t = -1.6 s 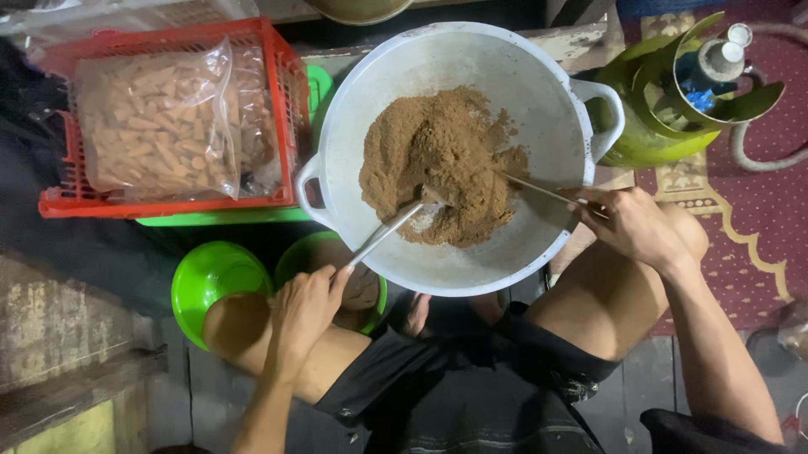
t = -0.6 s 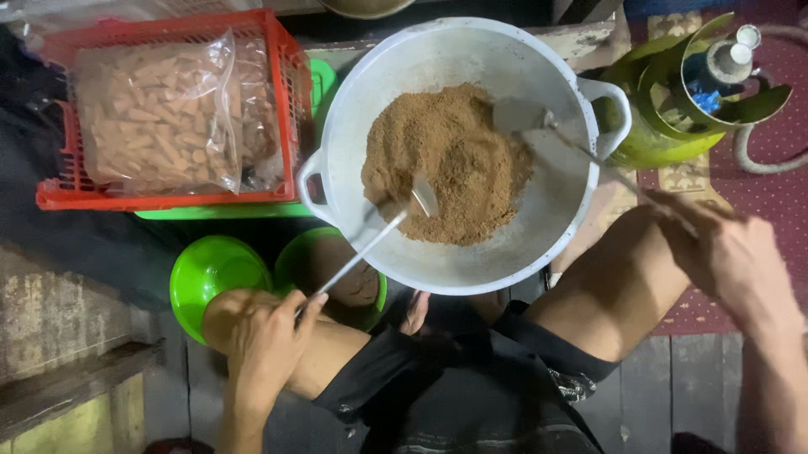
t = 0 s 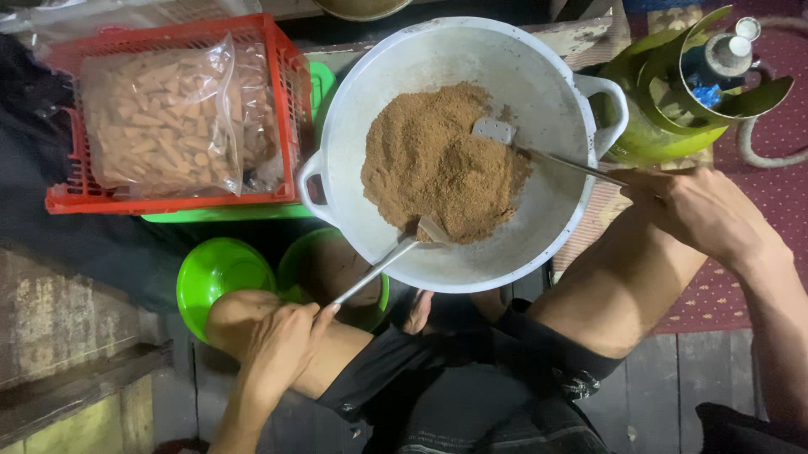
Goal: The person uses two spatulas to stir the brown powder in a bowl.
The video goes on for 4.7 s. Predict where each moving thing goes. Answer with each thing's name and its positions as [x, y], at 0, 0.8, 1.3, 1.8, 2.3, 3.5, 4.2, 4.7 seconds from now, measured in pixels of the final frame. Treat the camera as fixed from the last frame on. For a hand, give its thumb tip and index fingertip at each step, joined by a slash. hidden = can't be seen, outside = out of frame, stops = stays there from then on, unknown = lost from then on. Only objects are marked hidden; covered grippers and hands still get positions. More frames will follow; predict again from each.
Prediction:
metal spatula with solid blade: [383, 264] [412, 226] [396, 212] [348, 240] [340, 250] [363, 171] [363, 257] [370, 252]
metal spatula with perforated blade: [566, 163] [563, 183] [558, 166] [567, 145] [495, 122] [547, 130] [565, 110] [526, 148]
left hand: [334, 309]/[312, 335] [372, 260]/[354, 284] [349, 265]/[327, 289] [300, 302]/[280, 323] [297, 307]/[287, 316] [323, 217]/[307, 238] [314, 307]/[310, 313] [326, 302]/[305, 326]
right hand: [674, 198]/[687, 220] [602, 203]/[586, 181] [614, 210]/[601, 180] [616, 186]/[606, 161] [562, 147]/[552, 134] [591, 161]/[577, 137] [620, 153]/[604, 120] [589, 174]/[571, 156]

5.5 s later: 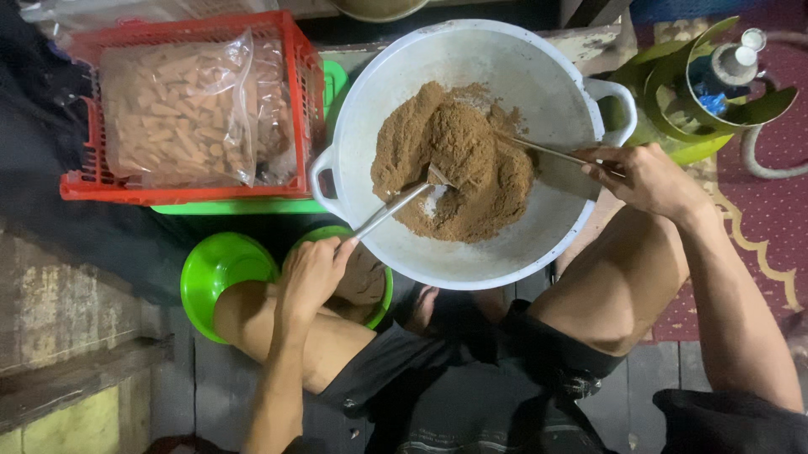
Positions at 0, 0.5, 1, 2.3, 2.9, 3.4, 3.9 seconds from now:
metal spatula with solid blade: [393, 208] [389, 201] [350, 219] [347, 226] [366, 202] [365, 210] [334, 229]
metal spatula with perforated blade: [545, 150] [551, 147] [573, 135] [508, 143] [508, 153] [538, 145] [538, 99]
left hand: [352, 241]/[332, 263] [344, 254]/[320, 274] [308, 276]/[290, 295] [302, 270]/[277, 294] [327, 246]/[307, 265] [322, 264]/[302, 273] [292, 290]/[270, 300]
right hand: [590, 169]/[577, 151] [611, 183]/[596, 158] [623, 172]/[613, 148] [559, 158]/[543, 142] [554, 169]/[546, 158] [596, 177]/[580, 147] [593, 121]/[578, 109]

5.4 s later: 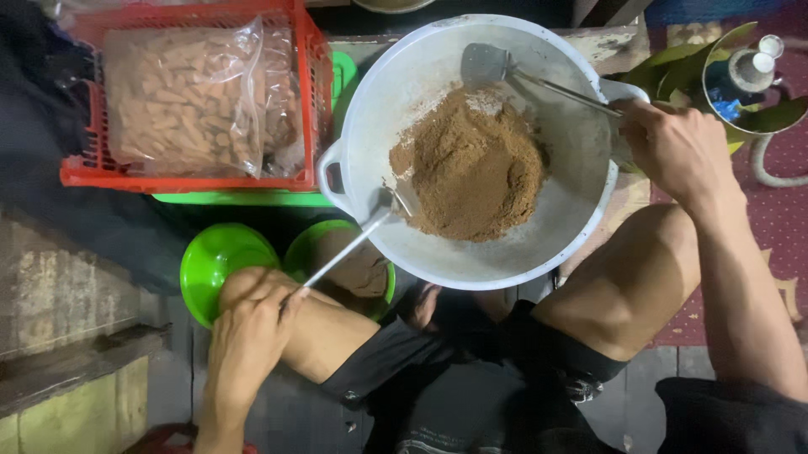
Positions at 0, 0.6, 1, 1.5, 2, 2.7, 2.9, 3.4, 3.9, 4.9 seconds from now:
metal spatula with solid blade: [355, 243] [385, 225] [367, 186] [374, 188] [397, 184] [391, 188] [398, 184] [377, 184] [369, 175] [383, 174]
metal spatula with perforated blade: [562, 91] [570, 140] [553, 168] [562, 173] [591, 187] [547, 197] [546, 177] [550, 199] [515, 205] [521, 213]
left hand: [306, 297]/[295, 295] [339, 272]/[318, 286] [321, 258]/[309, 265] [341, 257]/[336, 260] [354, 250]/[354, 252] [354, 258]/[357, 264] [359, 254]/[360, 261] [353, 264]/[349, 262] [331, 231]/[326, 235] [343, 232]/[331, 227]
right hand: [630, 117]/[631, 123] [649, 170]/[628, 148] [598, 188]/[588, 170] [624, 212]/[649, 225] [687, 219]/[655, 203] [583, 216]/[581, 196] [586, 208]/[574, 187] [642, 272]/[591, 219] [614, 272]/[567, 223] [584, 263]/[565, 247]

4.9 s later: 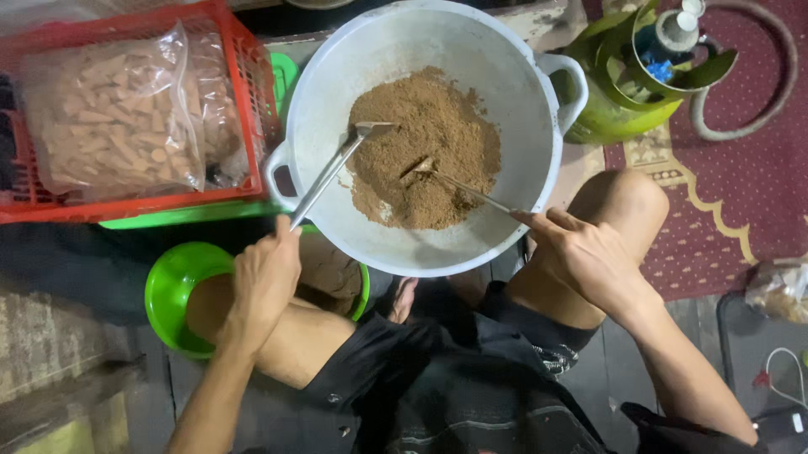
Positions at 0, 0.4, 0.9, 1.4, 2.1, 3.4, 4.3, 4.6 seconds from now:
metal spatula with solid blade: [333, 170] [338, 177] [335, 199] [350, 214] [352, 232] [339, 212] [363, 240] [373, 222]
metal spatula with perforated blade: [472, 192] [490, 163] [486, 147] [461, 163] [517, 209] [535, 198] [519, 195] [504, 182]
left hand: [299, 234]/[288, 231] [301, 232]/[287, 233] [303, 258]/[288, 270] [319, 271]/[305, 283] [315, 298]/[301, 308] [294, 274]/[277, 284] [323, 295]/[305, 308] [335, 274]/[319, 290]
right hand: [537, 233]/[519, 221] [542, 211]/[527, 192] [539, 193]/[525, 176] [515, 204]/[502, 178] [585, 268]/[567, 237] [607, 259]/[600, 240] [576, 244]/[572, 231] [559, 226]/[554, 220]

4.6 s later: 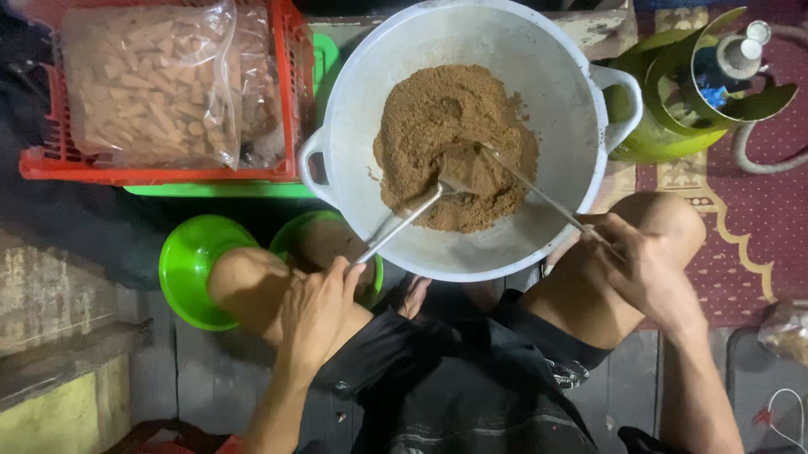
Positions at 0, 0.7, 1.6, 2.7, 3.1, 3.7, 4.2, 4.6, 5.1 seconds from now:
metal spatula with solid blade: [404, 222] [397, 196] [391, 216] [360, 184] [392, 218] [338, 172] [381, 162] [338, 221] [358, 203]
metal spatula with perforated blade: [543, 197] [579, 165] [510, 152] [555, 171] [515, 151] [577, 179] [538, 166] [559, 126] [574, 157]
left hand: [361, 270]/[342, 284] [360, 245]/[341, 257] [347, 264]/[330, 283] [317, 248]/[304, 257] [353, 271]/[336, 281] [301, 229]/[283, 243] [340, 222]/[326, 233] [299, 280]/[278, 283] [318, 264]/[302, 277]
right hand: [595, 248]/[590, 242] [638, 214]/[618, 185] [564, 173]/[556, 161] [603, 209]/[599, 183] [559, 179]/[546, 172] [644, 200]/[632, 192] [580, 204]/[578, 186] [605, 162]/[597, 144] [640, 200]/[627, 168]

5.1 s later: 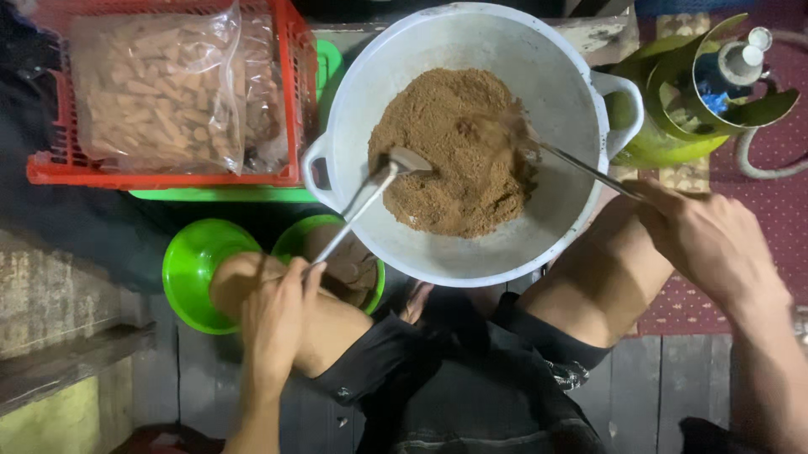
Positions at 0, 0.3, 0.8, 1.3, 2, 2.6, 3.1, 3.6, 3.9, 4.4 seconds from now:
metal spatula with solid blade: [361, 208] [385, 201] [370, 216] [370, 206] [382, 218] [374, 225] [374, 233] [362, 245] [374, 228] [394, 214]
metal spatula with perforated blade: [577, 164] [545, 185] [585, 154] [572, 144] [511, 169] [560, 153] [586, 139] [600, 182] [548, 192] [539, 171]
left hand: [321, 269]/[305, 282] [350, 253]/[335, 266] [332, 280]/[316, 289] [328, 269]/[306, 279] [340, 268]/[323, 278] [331, 285]/[313, 292] [330, 295]/[311, 302] [313, 308]/[294, 316] [331, 278]/[313, 289] [353, 270]/[343, 273]
right hand: [644, 208]/[630, 175] [588, 211]/[583, 193] [630, 189]/[617, 166] [637, 181]/[630, 158] [583, 221]/[572, 203] [607, 205]/[600, 178] [637, 188]/[639, 177] [712, 235]/[708, 237] [603, 220]/[587, 204] [593, 227]/[590, 206]

